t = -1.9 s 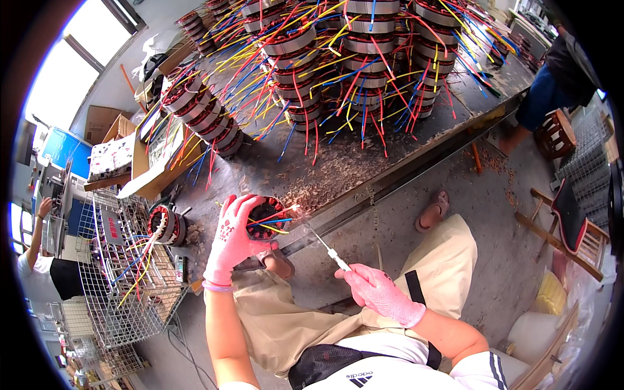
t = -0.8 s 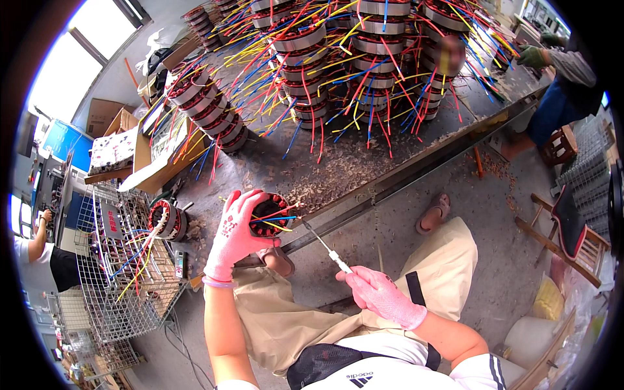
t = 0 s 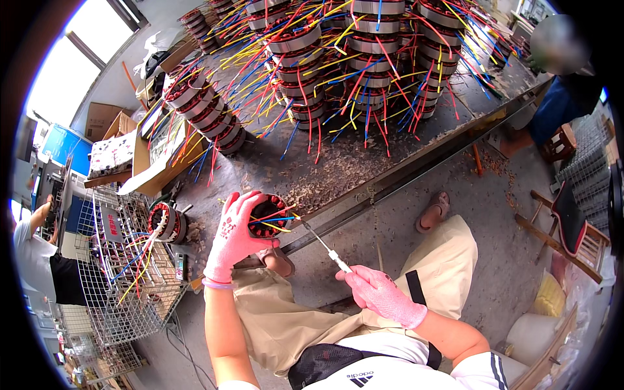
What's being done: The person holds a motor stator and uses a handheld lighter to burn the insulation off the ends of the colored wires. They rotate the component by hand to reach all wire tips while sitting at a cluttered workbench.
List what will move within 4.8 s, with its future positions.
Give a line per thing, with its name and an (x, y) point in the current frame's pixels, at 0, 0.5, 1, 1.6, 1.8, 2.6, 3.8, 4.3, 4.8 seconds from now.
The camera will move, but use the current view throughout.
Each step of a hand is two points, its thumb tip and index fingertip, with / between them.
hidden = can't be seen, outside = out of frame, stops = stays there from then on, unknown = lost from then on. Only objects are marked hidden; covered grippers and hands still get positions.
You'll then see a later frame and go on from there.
slim metal gas torch with hose: (335, 257) (335, 257) (345, 253) (431, 225) (441, 222) (501, 194) (516, 202) stops
motor stator with colored wires: (266, 216) (266, 216) (264, 217) (263, 249) (251, 240) (176, 77) stops
left hand: (275, 243)/(263, 197) (275, 243)/(263, 197) (275, 243)/(263, 198) (285, 295)/(256, 211) (275, 282)/(239, 195) (193, 85)/(174, 62) (190, 86)/(172, 64) (189, 86)/(170, 67) (172, 88)/(149, 68)
right hand: (349, 276)/(338, 281) (348, 276)/(338, 281) (360, 272)/(348, 274) (443, 250)/(423, 249) (454, 248)/(435, 247) (505, 221)/(492, 219) (520, 223)/(511, 245) (519, 224)/(512, 246) (519, 221)/(499, 213)

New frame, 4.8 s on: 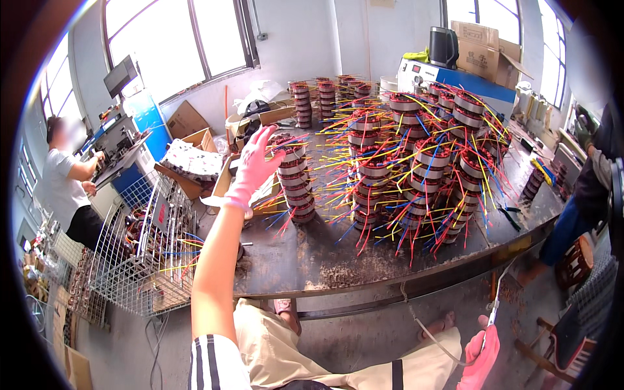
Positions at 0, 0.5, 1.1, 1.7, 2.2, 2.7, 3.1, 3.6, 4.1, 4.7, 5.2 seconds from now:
slim metal gas torch with hose: (493, 310) (503, 308) (508, 305) (511, 301) (513, 299) (514, 298) (515, 303) (527, 298) (553, 252) (587, 230) (593, 221)
motor stator with colored wires: (289, 149) (289, 149) (286, 149) (288, 149) (298, 149) (295, 146) (299, 147) (299, 146) (305, 141) (316, 132) (315, 134)
stack of wired motor stators: (297, 189) (297, 189) (296, 183) (298, 182) (303, 182) (298, 180) (304, 184) (305, 182) (307, 168) (312, 152) (313, 153)
left hand: (285, 157)/(275, 131) (313, 212)/(290, 206) (315, 203)/(280, 203) (318, 203)/(283, 202) (320, 211)/(294, 193) (312, 215)/(286, 191) (321, 211)/(291, 206) (318, 210)/(291, 201) (314, 201)/(295, 186) (317, 185)/(301, 175) (315, 188)/(294, 186)
right hand: (495, 325)/(482, 320) (504, 322)/(491, 315) (508, 318)/(494, 312) (511, 316)/(498, 308) (513, 313)/(502, 305) (516, 314)/(504, 304) (516, 317)/(503, 307) (525, 315)/(515, 303) (555, 268)/(548, 280) (591, 237)/(585, 238) (597, 228)/(593, 239)

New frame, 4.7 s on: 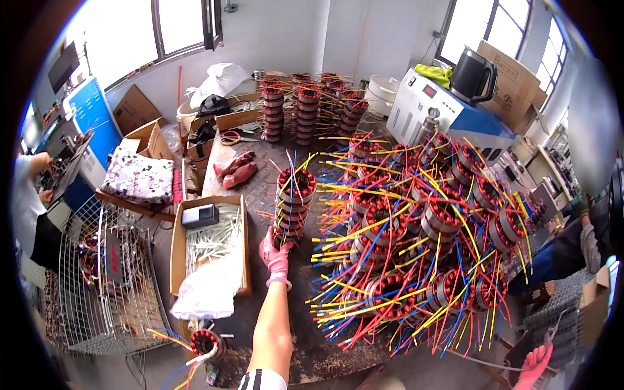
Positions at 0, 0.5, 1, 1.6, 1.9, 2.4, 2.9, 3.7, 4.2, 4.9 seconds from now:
slim metal gas torch with hose: (551, 336) (558, 335) (560, 312) (560, 326) hidden hidden hidden hidden hidden hidden
motor stator with colored wires: (295, 183) (295, 177) (292, 179) (288, 185) (286, 174) (291, 146) (301, 136) (348, 131) (367, 123) (372, 111)
stack of wired motor stators: (291, 214) (291, 207) (295, 208) (288, 209) (286, 198) (291, 168) (301, 156) (341, 148) (359, 139) (368, 128)
left hand: (293, 242)/(272, 227) (290, 243)/(263, 239) (295, 243)/(279, 245) (294, 237)/(271, 235) (291, 226)/(269, 224) (295, 199)/(276, 192) (301, 187)/(289, 181) (332, 181)/(332, 174) (347, 174)/(348, 167) (347, 170)/(349, 170)
right hand: (551, 345)/(547, 340) (558, 342)/(551, 352) (562, 319)/(557, 333) (562, 326)/(556, 340) (562, 325)/(557, 339) (569, 320)/(564, 320) (570, 318)/(566, 317) (566, 331)/(563, 330) (567, 317)/(562, 319) (558, 347)/(558, 344)

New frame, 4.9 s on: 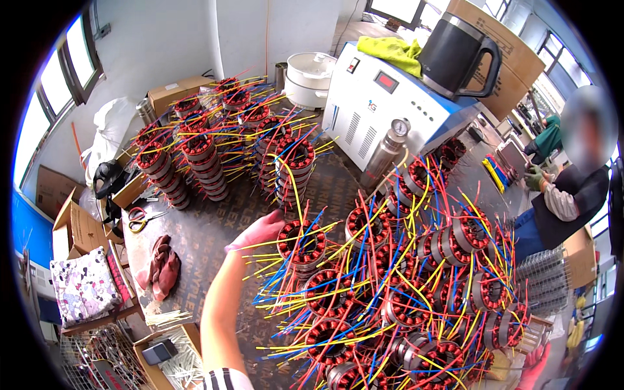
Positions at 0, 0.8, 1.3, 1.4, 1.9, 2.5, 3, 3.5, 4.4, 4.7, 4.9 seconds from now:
slim metal gas torch with hose: hidden (538, 362) (542, 329) (540, 330) (519, 346) (498, 384) (481, 384) outside outside outside outside
motor stator with colored wires: outside outside outside outside outside outside (429, 376) outside outside stops
left hand: (284, 225)/(287, 216) (294, 135)/(299, 121) outside outside outside outside (445, 382)/(421, 368) outside outside outside outside
right hand: (546, 349)/(547, 342) (540, 363)/(538, 354) (541, 339)/(537, 328) (541, 338)/(537, 328) (519, 352)/(515, 343) (498, 387)/(493, 381) (482, 389)/(472, 384) outside outside outside outside

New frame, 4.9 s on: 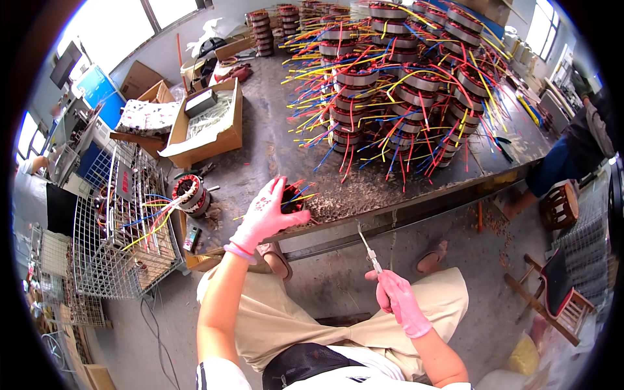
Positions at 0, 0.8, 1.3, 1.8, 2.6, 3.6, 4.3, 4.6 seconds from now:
slim metal gas torch with hose: (373, 258) (359, 256) (371, 261) (381, 257) (371, 264) (354, 263) (348, 272) (346, 274)
left hand: (304, 217)/(281, 177) (295, 222)/(280, 179) (243, 167)/(244, 159) (183, 247)/(182, 244) (278, 222)/(264, 181) (286, 228)/(277, 185) (292, 232)/(280, 187) (292, 233)/(282, 188)
right hand: (382, 275)/(367, 278) (370, 272)/(356, 279) (380, 276)/(367, 281) (392, 270)/(377, 276) (380, 277)/(366, 283) (362, 280)/(349, 285) (356, 289)/(345, 291) (354, 291)/(343, 293)

